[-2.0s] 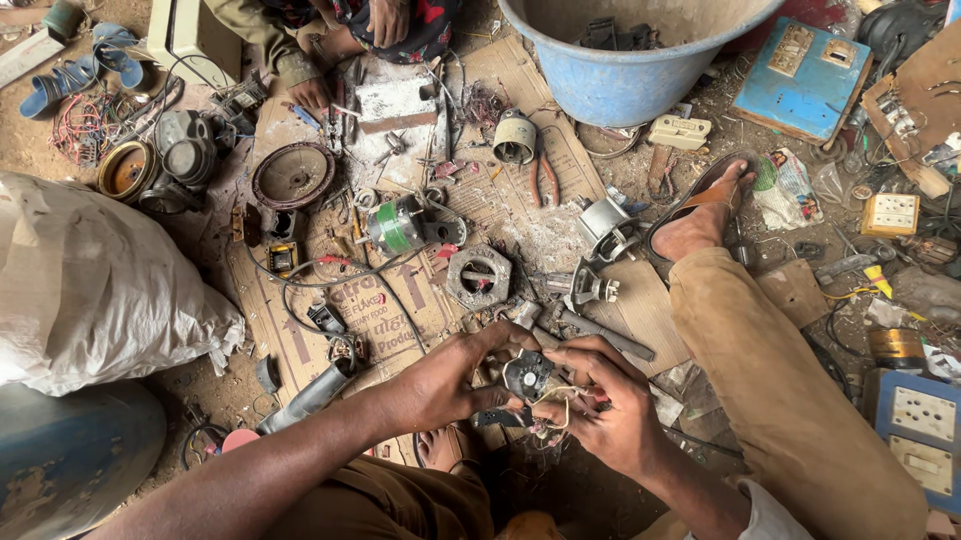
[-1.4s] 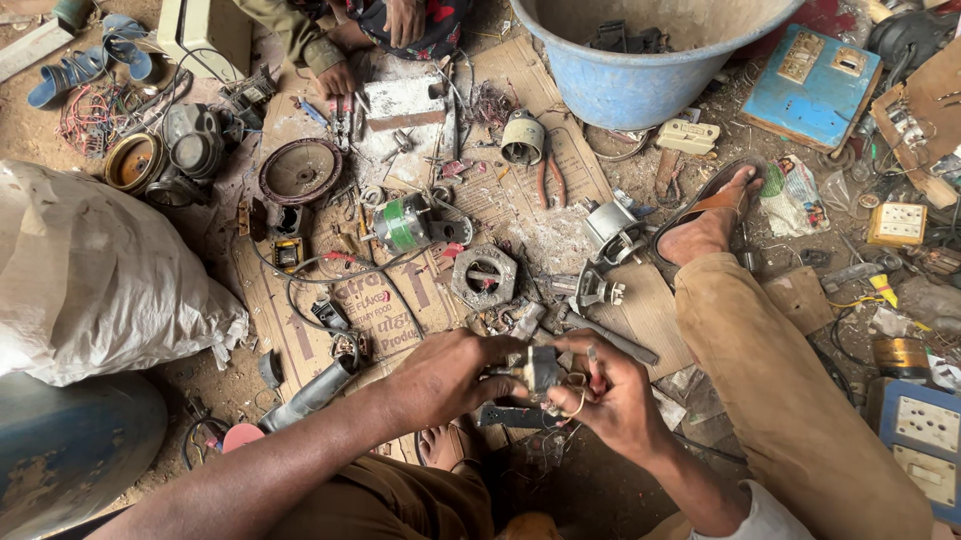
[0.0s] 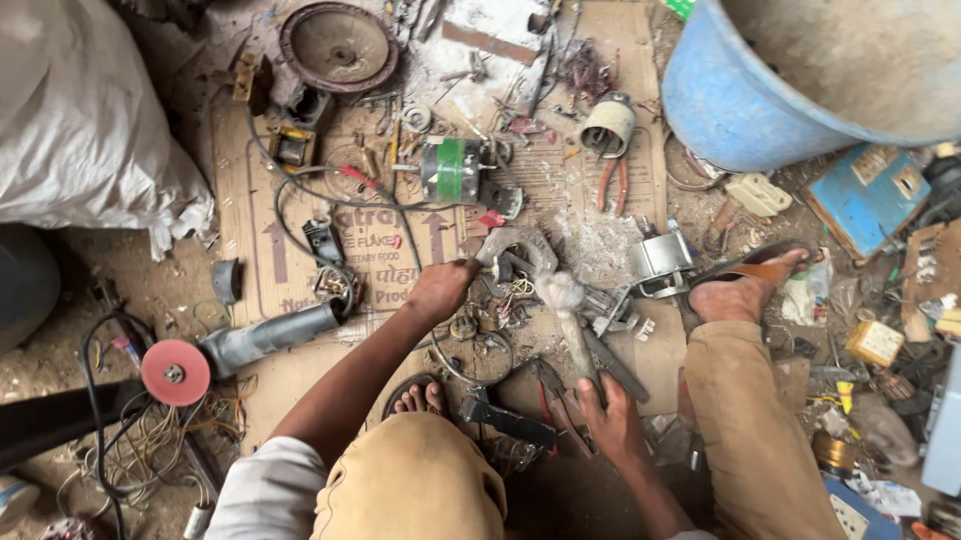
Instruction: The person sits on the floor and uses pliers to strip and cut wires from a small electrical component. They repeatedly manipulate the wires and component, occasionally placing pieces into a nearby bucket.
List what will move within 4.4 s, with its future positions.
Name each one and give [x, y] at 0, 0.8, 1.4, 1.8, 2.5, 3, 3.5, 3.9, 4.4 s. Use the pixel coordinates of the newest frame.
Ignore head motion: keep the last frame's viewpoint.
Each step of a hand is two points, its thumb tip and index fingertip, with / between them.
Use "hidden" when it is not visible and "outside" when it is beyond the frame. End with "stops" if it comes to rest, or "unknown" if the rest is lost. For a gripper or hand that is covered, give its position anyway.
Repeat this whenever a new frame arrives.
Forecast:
black plastic switch component: [515, 270] hidden hidden hidden [513, 261] [513, 261] [518, 256] [573, 347] [670, 457]
hammer: [574, 333] [532, 301] [564, 284] [538, 300] [597, 324] [562, 356] [577, 376] [588, 393] [588, 393]
small brass cylindrical fitting: hidden hidden hidden hidden hidden [471, 315] [473, 307] [504, 284] [698, 399]
left hand: [462, 275]/[470, 268] [464, 271]/[464, 273] [462, 271]/[465, 272] [462, 276]/[461, 275] [465, 279]/[473, 270] [466, 312]/[472, 306] [471, 320]/[481, 315] [507, 317]/[498, 277] [680, 517]/[668, 434]
right hand: [583, 383]/[587, 385] [548, 337]/[558, 339] [568, 332]/[577, 339] [549, 341]/[564, 349] [607, 371]/[615, 377] [548, 324]/[549, 314] [523, 276]/[519, 269] [591, 348]/[593, 335] [672, 456]/[685, 456]

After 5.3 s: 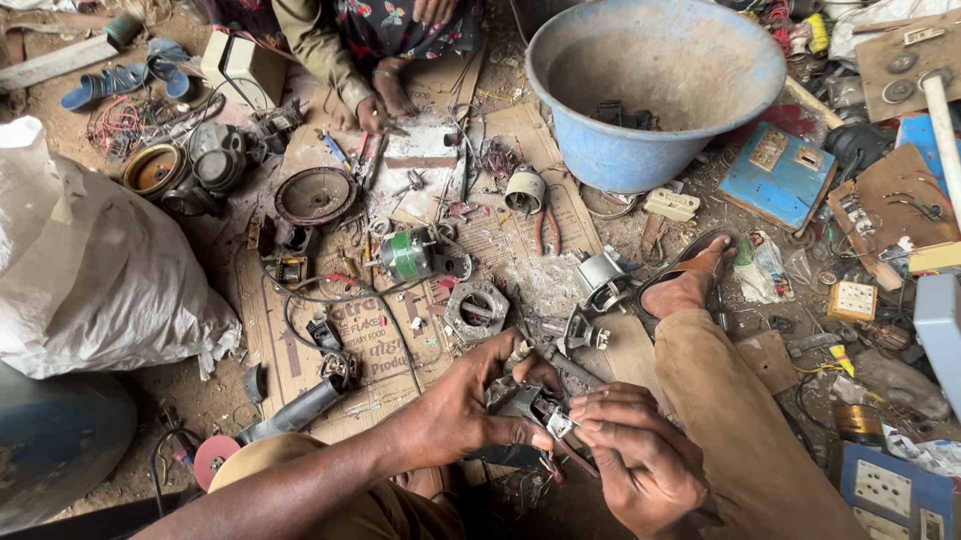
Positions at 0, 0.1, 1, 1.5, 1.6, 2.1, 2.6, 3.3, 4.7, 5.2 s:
black plastic switch component: [532, 408] [530, 410] [443, 312] [484, 367] [485, 376] [481, 379] [490, 388] [471, 373] [470, 347] [475, 356]
small brass cylindrical fitting: [520, 353] [522, 356] [426, 280] [489, 319] [497, 334] [490, 343] [500, 360] [476, 338] [482, 314] [490, 325]
small metal contact piece: [560, 424] [563, 428] [656, 362] [574, 378] [566, 384] [545, 389] [551, 404] [585, 401] [523, 372] [527, 382]
left hand: [548, 448]/[543, 384] [552, 446]/[543, 384] [471, 334]/[449, 283] [515, 397]/[493, 355] [533, 402]/[495, 374] [528, 395]/[487, 373] [536, 415]/[498, 385] [508, 388]/[481, 371] [504, 369]/[488, 340] [508, 382]/[478, 353]
right hand: [581, 424]/[594, 426] [586, 420]/[597, 420] [682, 380]/[691, 373] [607, 383]/[610, 376] [599, 391]/[603, 384] [578, 411]/[582, 397] [551, 422]/[565, 392] [574, 405]/[587, 384] [543, 396]/[537, 383] [549, 409]/[538, 397]

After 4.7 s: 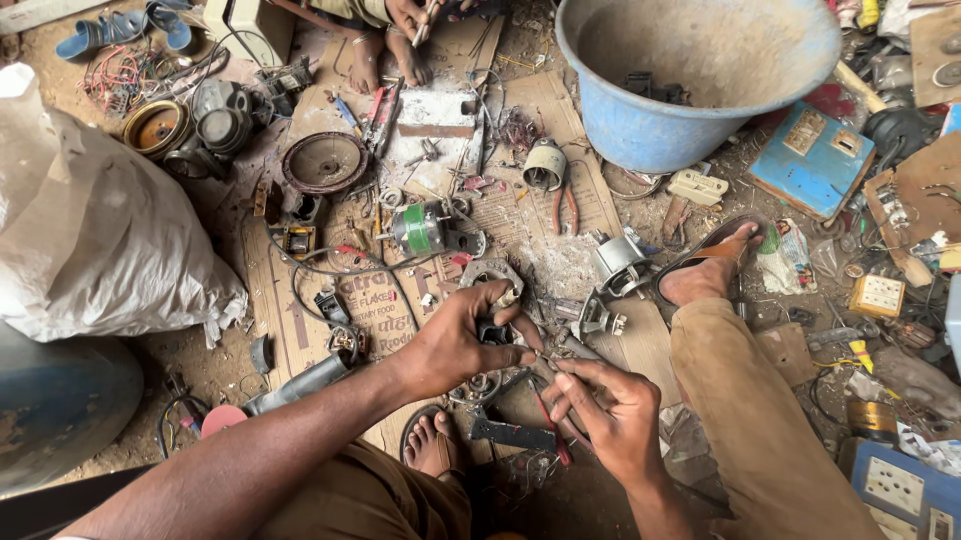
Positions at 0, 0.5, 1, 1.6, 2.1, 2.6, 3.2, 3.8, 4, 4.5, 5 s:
black plastic switch component: [494, 332] [500, 343] [505, 363] [507, 362] [509, 360] [507, 355] [504, 349] hidden hidden hidden hidden
small brass cylindrical fitting: [508, 297] [517, 310] [533, 352] [550, 392] [536, 337] [559, 395] [522, 315] [551, 382] [531, 324] [542, 392] [530, 364]
left hand: [528, 355]/[513, 325] [534, 371]/[504, 340] [531, 383]/[534, 349] [511, 382]/[538, 366] [536, 367]/[537, 349] [541, 391]/[543, 376] [539, 366]/[535, 324] [524, 379]/[540, 363] [536, 360]/[536, 356] [502, 381]/[521, 375] [516, 374]/[512, 362]
right hand: [565, 383]/[558, 368] [572, 397]/[560, 383] [567, 389]/[571, 382] [560, 390]/[559, 380] [561, 387]/[566, 376] [557, 393]/[550, 392] [571, 382]/[565, 364] [574, 388]/[562, 369] stops

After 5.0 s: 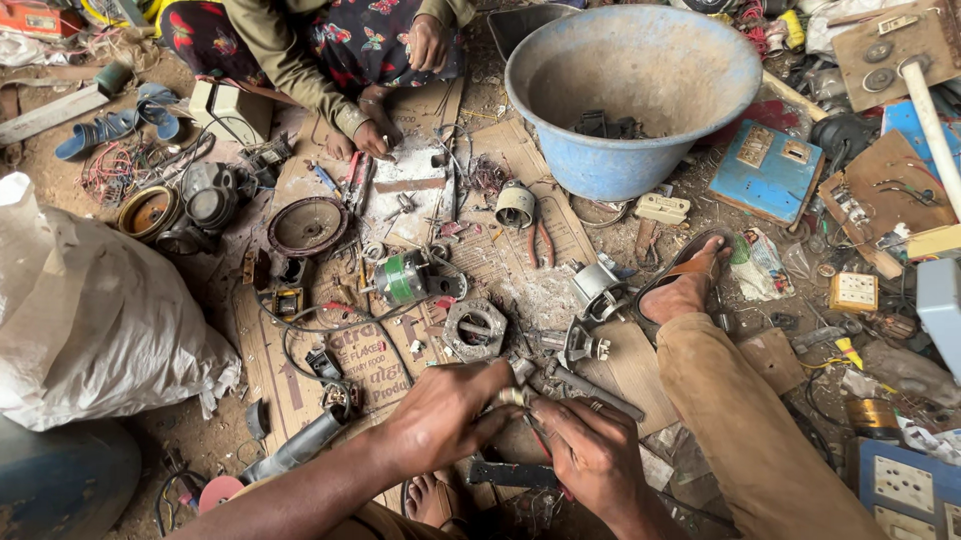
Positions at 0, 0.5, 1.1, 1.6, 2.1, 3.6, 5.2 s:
small brass cylindrical fitting: [512, 396] [515, 396] [511, 380] [513, 372] [513, 368] [500, 353] [465, 313]
small metal contact piece: hidden hidden [529, 408] [529, 406] [531, 405] [529, 405] [524, 377]
left hand: [500, 408]/[494, 396] [512, 411]/[508, 398] [510, 415]/[510, 368] [527, 400]/[518, 367] [523, 401]/[525, 392] [515, 382]/[501, 391] [487, 361]/[478, 323]
right hand: [549, 419]/[538, 401] [547, 416]/[538, 400] [551, 419]/[540, 400] [556, 416]/[543, 401] [558, 416]/[544, 403] [543, 416]/[542, 406] [526, 394]/[522, 371]

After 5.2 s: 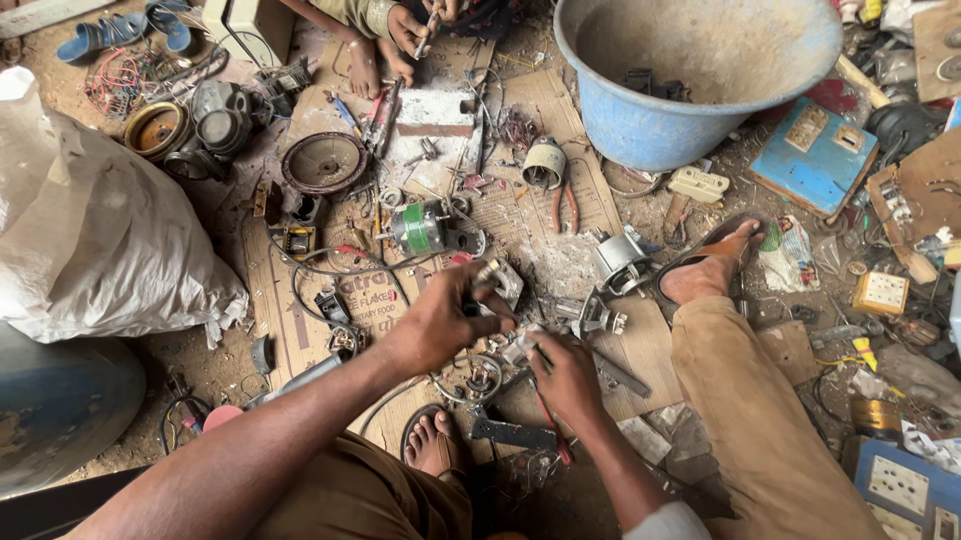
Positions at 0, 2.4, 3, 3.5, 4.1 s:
small brass cylindrical fitting: [486, 273] hidden [563, 373] [557, 364] [568, 368]
right hand: [532, 360]/[529, 337] outside [726, 398]/[742, 373] [572, 382]/[572, 363] [566, 384]/[554, 369]

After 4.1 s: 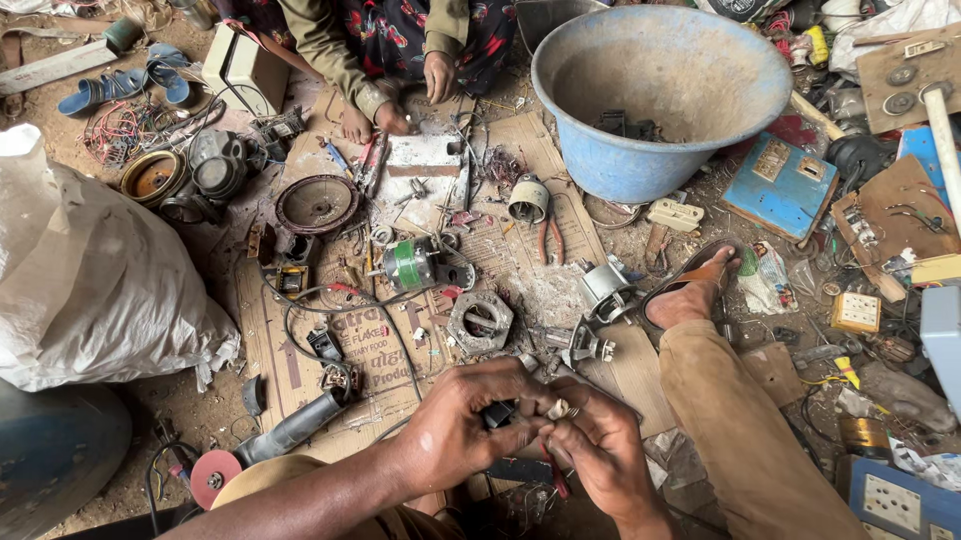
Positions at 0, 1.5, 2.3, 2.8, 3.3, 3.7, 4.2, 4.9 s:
black plastic switch component: [499, 413] [498, 411] [503, 422] [415, 349] [331, 305] [329, 295] [336, 297] [328, 298]
small brass cylindrical fitting: [557, 408] [571, 413] [569, 419] [580, 359] [506, 324] [508, 321] [483, 323] hidden
left hand: [537, 435]/[550, 407] [538, 437]/[544, 423] [543, 446]/[546, 419] [462, 355]/[463, 322] [391, 296]/[375, 264] [389, 289]/[375, 251] stops
right hand: [556, 424]/[544, 409] [592, 423]/[603, 405] [584, 429]/[591, 408] [564, 362]/[568, 351] [508, 328]/[506, 319] [509, 329]/[506, 313] [499, 344]/[492, 331] [543, 299]/[547, 289]

